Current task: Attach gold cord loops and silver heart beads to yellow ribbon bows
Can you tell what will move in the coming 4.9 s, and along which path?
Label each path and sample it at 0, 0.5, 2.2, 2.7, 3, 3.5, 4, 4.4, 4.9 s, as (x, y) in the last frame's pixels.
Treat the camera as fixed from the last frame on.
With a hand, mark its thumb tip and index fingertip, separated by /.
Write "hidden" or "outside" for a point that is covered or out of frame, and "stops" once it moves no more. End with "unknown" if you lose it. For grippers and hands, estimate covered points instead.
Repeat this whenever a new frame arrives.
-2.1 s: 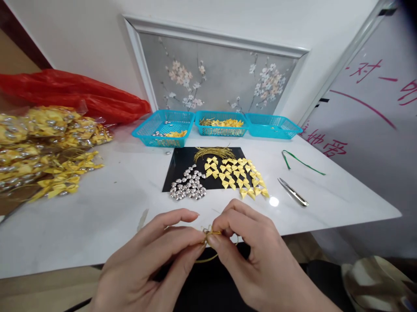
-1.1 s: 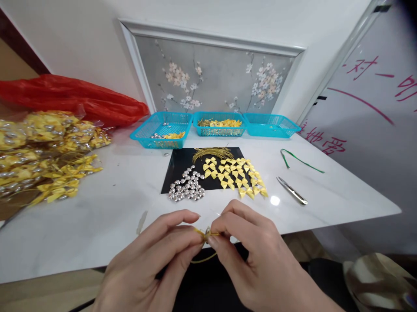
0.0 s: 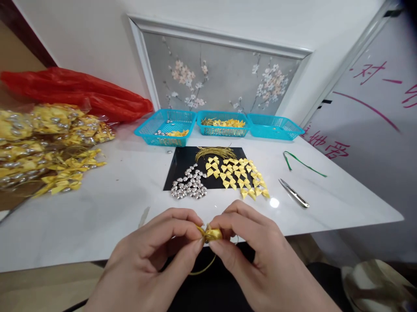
yellow ribbon bow with silver bead and gold loop: (208, 234) (203, 234) (187, 222) (194, 201) (203, 199) (199, 218) (198, 218) (199, 220) (198, 223)
left hand: (196, 236)/(199, 247) (193, 240)/(195, 229) (183, 223)/(180, 221) (187, 200)/(186, 196) (199, 200)/(193, 199) (196, 218)/(184, 213) (193, 220)/(182, 214) (191, 222)/(183, 215) (191, 223)/(185, 217)
right hand: (214, 239)/(206, 243) (216, 230)/(206, 243) unknown

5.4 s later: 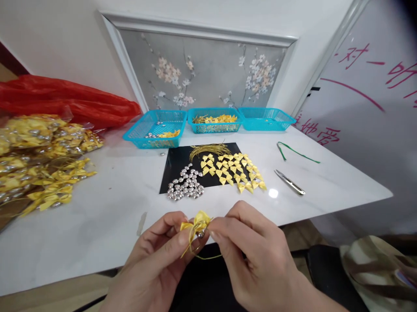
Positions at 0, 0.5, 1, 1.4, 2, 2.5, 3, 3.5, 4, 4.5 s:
yellow ribbon bow with silver bead and gold loop: (197, 225) (200, 228) (198, 231) (199, 231) (198, 231) (197, 232) (199, 233) (198, 234) (199, 238) (199, 237)
sewing needle with yellow thread: (206, 228) (208, 227) (206, 231) (205, 234) (202, 237) (202, 236) (202, 238) stops
left hand: (195, 225)/(186, 219) (199, 230)/(190, 223) (196, 232)/(188, 226) (195, 238)/(188, 228) (192, 237)/(186, 232) (198, 237)/(188, 232) (198, 240)/(190, 232) (199, 240)/(191, 247) (201, 242)/(193, 242) (196, 242)/(191, 243)
right hand: (224, 229)/(205, 237) (225, 226)/(204, 237) (221, 229)/(205, 238) (217, 233)/(198, 241) (217, 237)/(193, 237) (218, 235)/(197, 240) (218, 237)/(199, 242) (219, 239)/(198, 242) (226, 233)/(202, 241) (223, 232)/(203, 243)

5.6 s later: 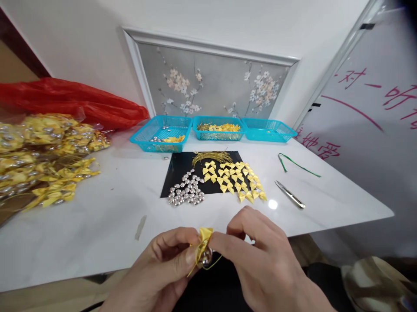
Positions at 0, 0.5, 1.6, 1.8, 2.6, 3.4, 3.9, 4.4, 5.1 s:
yellow ribbon bow with silver bead and gold loop: (203, 242) (203, 243) (209, 243) (208, 243) (201, 239) (195, 233) (192, 231) (206, 240) (204, 236)
sewing needle with yellow thread: (208, 244) (207, 246) (217, 240) (234, 230) (200, 279) hidden hidden (240, 250) (224, 245)
left hand: (201, 252)/(196, 242) (199, 249)/(195, 239) (209, 247)/(204, 244) (208, 247)/(199, 243) (198, 245)/(187, 247) (191, 236)/(193, 241) (184, 236)/(188, 238) (197, 243)/(188, 242) (191, 241)/(191, 237)
right hand: (234, 234)/(213, 247) (232, 231)/(221, 257) (227, 236)/(214, 229) (238, 232)/(225, 224) (215, 277)/(207, 304) unknown

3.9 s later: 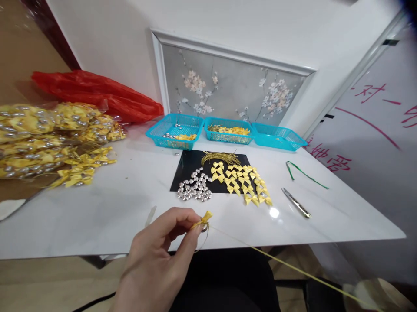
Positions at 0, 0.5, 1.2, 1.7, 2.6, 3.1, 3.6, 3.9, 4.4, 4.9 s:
yellow ribbon bow with silver bead and gold loop: (204, 221) (217, 231) (216, 227) (221, 232) (225, 232) (219, 234) (217, 238) (218, 240) (214, 235) (216, 231)
sewing needle with yellow thread: hidden (253, 241) (237, 236) (227, 233) (230, 232) (233, 217) (229, 218) (228, 218) (224, 213) (242, 211)
left hand: (196, 225)/(201, 226) (209, 233)/(201, 230) (202, 230)/(203, 227) (206, 236)/(207, 236) (208, 239)/(222, 242) (210, 239)/(217, 245) (223, 247)/(215, 244) (214, 234)/(214, 239) (212, 242)/(216, 238) (209, 234)/(204, 239)

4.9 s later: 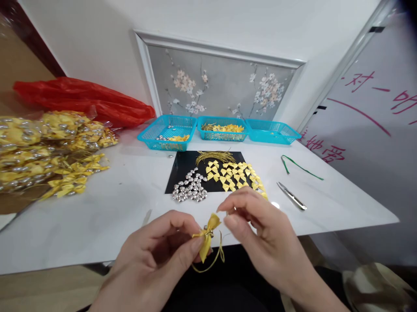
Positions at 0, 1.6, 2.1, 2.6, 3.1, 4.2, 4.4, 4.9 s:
yellow ribbon bow with silver bead and gold loop: (208, 232) (204, 236) (200, 228) (201, 224) (205, 224) (209, 230) (207, 233) (205, 234)
sewing needle with yellow thread: (231, 211) (234, 244) (209, 227) (213, 222) (212, 224) (214, 232) (213, 234) (211, 236)
left hand: (201, 236)/(196, 241) (201, 240)/(191, 232) (197, 235)/(196, 227) (199, 244)/(190, 218) (209, 242)/(198, 220) (203, 238)/(200, 233) (207, 243)/(208, 233) (200, 242)/(208, 236)
right hand: (223, 220)/(217, 220) (248, 231)/(236, 241) (228, 228)/(207, 229) (235, 221)/(213, 228) (231, 220)/(210, 232) (222, 227)/(210, 236) (220, 228)/(212, 242) (221, 234)/(209, 244)

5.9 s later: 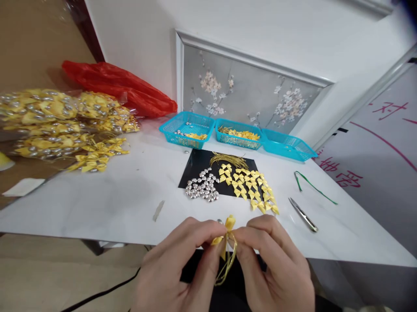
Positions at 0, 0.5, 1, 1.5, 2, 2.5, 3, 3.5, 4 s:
yellow ribbon bow with silver bead and gold loop: (227, 233) (222, 231) (205, 210) (204, 210) (209, 213) (222, 225) (223, 226) (225, 224) (224, 221)
sewing needle with yellow thread: (233, 235) (231, 234) (227, 272) (195, 254) (195, 268) (233, 230) (249, 230) (233, 238) (239, 234)
left hand: (216, 240)/(231, 238) (217, 232)/(233, 227) (200, 221)/(210, 208) (201, 219)/(210, 208) (203, 222)/(212, 213) (211, 228)/(208, 199) (216, 227)/(211, 204) (216, 232)/(215, 232) (217, 230)/(214, 225)
right hand: (242, 236)/(230, 248) (240, 236)/(233, 247) (220, 246)/(207, 248) (200, 254)/(197, 283) (200, 270)/(192, 303) (234, 230)/(229, 218) (252, 220)/(243, 216) (234, 238)/(230, 245) (244, 238)/(236, 231)

